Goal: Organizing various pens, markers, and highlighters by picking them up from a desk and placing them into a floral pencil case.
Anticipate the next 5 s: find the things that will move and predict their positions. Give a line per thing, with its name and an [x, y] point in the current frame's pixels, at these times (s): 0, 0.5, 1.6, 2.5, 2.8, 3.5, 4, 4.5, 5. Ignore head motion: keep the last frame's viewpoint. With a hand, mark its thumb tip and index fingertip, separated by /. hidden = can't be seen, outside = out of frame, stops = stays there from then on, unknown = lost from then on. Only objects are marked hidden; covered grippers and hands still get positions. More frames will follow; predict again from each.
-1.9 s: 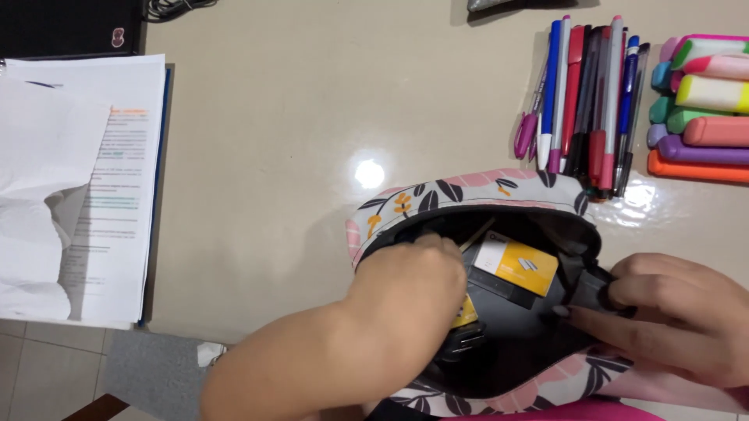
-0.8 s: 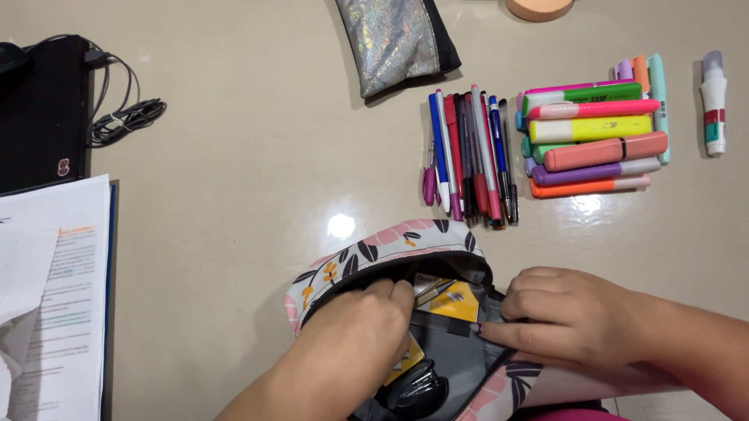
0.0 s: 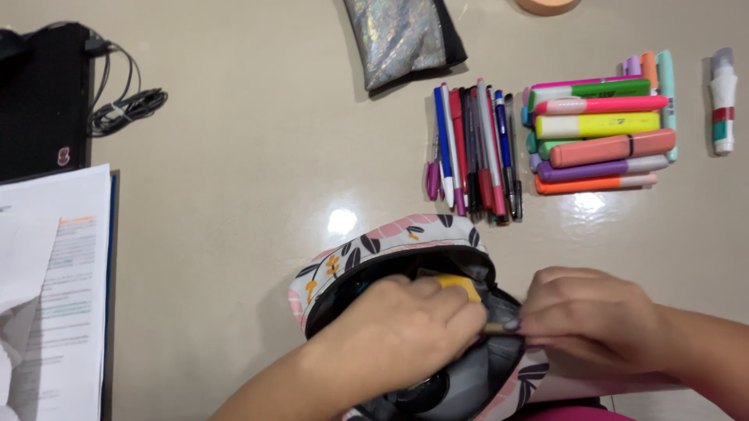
floral pencil case: [419, 322] [419, 322] [391, 331] [427, 330] [420, 325] stops
gold pen with black tip: [497, 329] [579, 154] [507, 312] [423, 315] [408, 297] hidden hidden [383, 310] [383, 310]
clear pen with red cap: [480, 152] [480, 152] [480, 152] [480, 152] [480, 152] [465, 150] [469, 153] [493, 317] [392, 324]
left hand: [478, 328]/[454, 326] [448, 303]/[439, 282] outside [414, 377]/[421, 358] [391, 351]/[407, 340] [422, 273]/[384, 314] [431, 271]/[390, 313] [369, 221]/[338, 259] [393, 251]/[343, 295]
right hand: [539, 341]/[519, 334] [633, 223]/[610, 219] [614, 314]/[589, 313] [535, 333]/[510, 315] [530, 202]/[526, 193] [477, 216]/[465, 199] [484, 221]/[481, 210] [636, 271]/[612, 275] [525, 238]/[524, 216]

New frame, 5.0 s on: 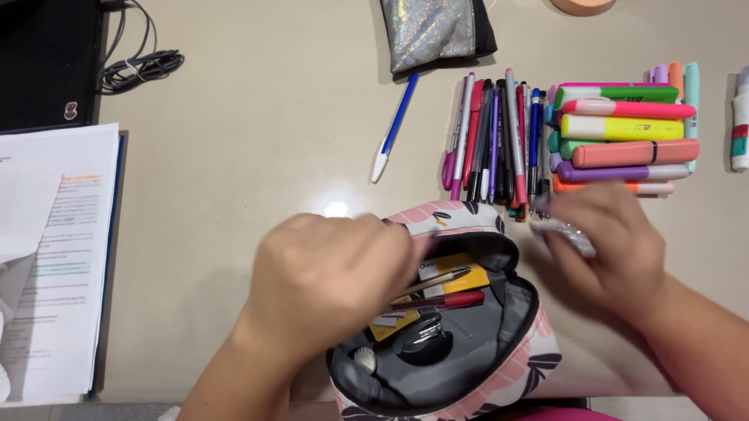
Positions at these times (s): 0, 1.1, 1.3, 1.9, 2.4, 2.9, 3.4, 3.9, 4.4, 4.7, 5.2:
clear pen with red cap: [421, 304] [464, 296] [469, 287] [454, 269] [452, 272] [450, 275] [447, 272] [444, 271] [444, 271] [445, 269] hidden
gray fineliner with pink cap: [516, 137] [625, 187] [565, 278] [543, 285] [470, 296] [464, 291] [465, 290] [465, 291] [466, 292] [465, 291] hidden
slim magenta pen: hidden [523, 135] [523, 135] [523, 135] [523, 135] [523, 135] [523, 135] [523, 135] [536, 136] [539, 137] [624, 185]
left hand: [427, 231]/[373, 271] [419, 301]/[426, 293] [442, 292]/[433, 289] [429, 287]/[422, 286] [446, 324]/[443, 295] [424, 315]/[441, 307] [440, 319]/[439, 306] [439, 319]/[439, 303] [439, 318]/[437, 303] [439, 318]/[438, 303] [489, 284]/[461, 280]
right hand: [546, 234]/[548, 212] [741, 201]/[726, 192] [688, 220]/[673, 216] [654, 249]/[643, 246] [531, 301]/[510, 287] [524, 212]/[522, 175] [517, 203]/[510, 183] [525, 202]/[518, 181] [536, 203]/[518, 174] [547, 199]/[531, 168] [710, 213]/[711, 205]

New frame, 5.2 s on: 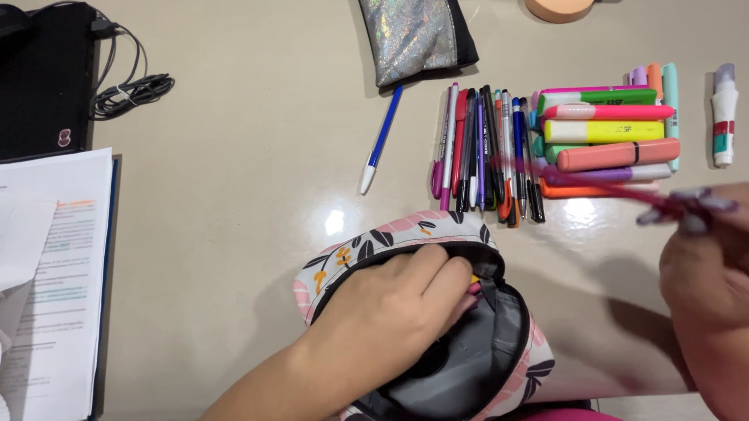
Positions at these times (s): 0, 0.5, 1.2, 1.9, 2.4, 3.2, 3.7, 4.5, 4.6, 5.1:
gray fineliner with pink cap: hidden hidden [452, 299] [451, 301] hidden hidden hidden [392, 338] stops
slim magenta pen: [603, 187] [536, 277] [461, 281] [454, 292] [458, 291] [464, 288] [449, 296] [428, 307] stops
clear pen with black cap: [531, 161] [531, 161] [527, 160] [541, 155] [613, 288] [471, 297] [447, 301] [409, 325] stops
blue pen with black grip: [520, 157] [520, 157] [520, 157] [520, 157] [520, 157] [520, 157] [523, 157] [559, 123] [563, 114] [403, 330]
left hand: [474, 291]/[446, 288] [472, 292]/[483, 293] [400, 306]/[421, 306] [392, 321]/[419, 314] [480, 302]/[499, 295] [424, 311]/[444, 302] [416, 323]/[415, 312] [336, 186]/[336, 187] [363, 190]/[362, 168] [336, 183]/[347, 181]
right hand: [687, 211]/[687, 204] [618, 283]/[631, 285] [545, 227]/[536, 195] [565, 204]/[561, 190] [675, 271]/[652, 272] outside/[616, 227] [543, 210]/[534, 188] [586, 201]/[578, 171] [611, 203]/[601, 191] [503, 320]/[476, 302]

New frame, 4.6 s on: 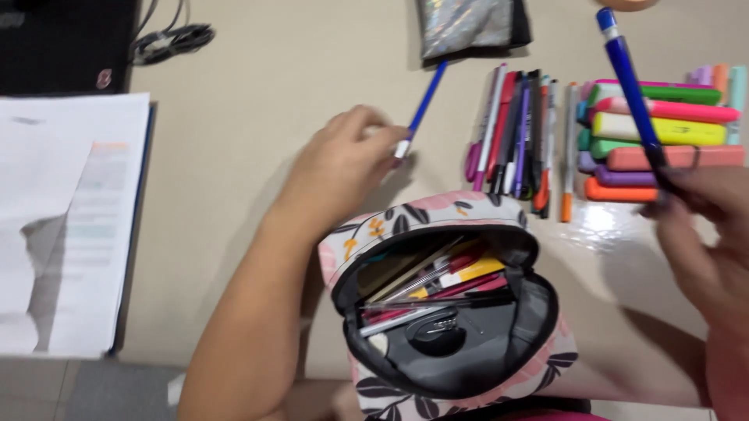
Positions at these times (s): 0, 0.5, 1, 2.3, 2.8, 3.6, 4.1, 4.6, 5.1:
blue pen with black grip: [634, 103] [444, 304] [474, 275] stops
blue pen with white cap: [421, 111] [425, 125] [430, 159] [473, 302] [493, 314] [494, 280] [471, 311] [462, 306] [464, 300]
gray fineliner with orange cap: [570, 152] [570, 152] [570, 152] hidden hidden [532, 278] [478, 285] [474, 293] [472, 284]
left hand: [404, 163]/[406, 140] [373, 154]/[385, 153] [375, 198]/[394, 181] [408, 318]/[438, 304] [501, 327]/[480, 307] [477, 314]/[462, 277] [474, 305]/[446, 290] [453, 318]/[439, 284] [462, 310]/[456, 223]
right hand: [666, 205]/[656, 191] [541, 308]/[512, 288] [597, 205]/[590, 186] unknown

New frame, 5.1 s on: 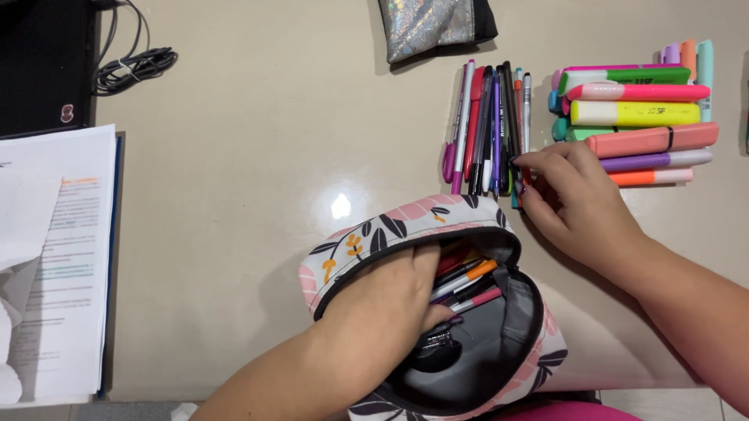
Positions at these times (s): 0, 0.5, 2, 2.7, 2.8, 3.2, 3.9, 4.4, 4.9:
blue pen with white cap: [448, 302] [448, 295] [460, 290] [451, 288] [459, 286] [412, 311] stops
gray fineliner with orange cap: [451, 287] [451, 286] [460, 277] [454, 276] [462, 271] [400, 310] stops
slim black pen: [513, 123] [539, 105] hidden hidden hidden hidden hidden hidden hidden
solid red pen: [474, 123] [474, 123] [474, 123] [472, 127] [475, 123] [474, 124] [469, 124] [467, 124] [473, 105]
clear pen with magenta cap: [454, 129] [454, 129] [454, 129] [454, 129] [457, 126] [452, 126] [422, 116] stops
left hand: [446, 313]/[430, 227] [440, 312]/[419, 246] [418, 284]/[432, 277] [405, 276]/[421, 278] [414, 275]/[428, 283] [427, 285]/[407, 318] [354, 177]/[322, 222] [354, 171]/[323, 215] [347, 172]/[321, 212]
right hand: [530, 186]/[520, 158] [579, 156]/[573, 144] [527, 217]/[519, 198] [488, 84]/[480, 63] [483, 86]/[471, 57] [482, 92]/[465, 66] [476, 94]/[479, 79] [502, 92]/[465, 101] [506, 69]/[473, 65]

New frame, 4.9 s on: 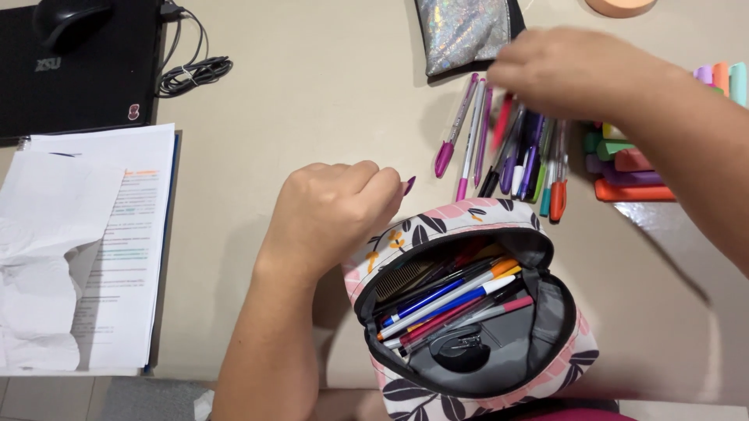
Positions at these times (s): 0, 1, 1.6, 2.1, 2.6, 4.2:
floral pencil case: [470, 310] [467, 310] [461, 297] [463, 295] [477, 293] [469, 292]
solid red pen: [503, 117] [492, 147] [442, 306] [456, 295] stops
left hand: [389, 172]/[364, 206] [419, 268]/[457, 217] [406, 198]/[390, 212] [415, 211]/[434, 182] [426, 261]/[474, 222] [514, 386]/[563, 349]
right hand: [537, 84]/[506, 80] [523, 157]/[511, 139] [506, 314]/[483, 287] [560, 369]/[538, 335] [624, 212]/[615, 192] unknown

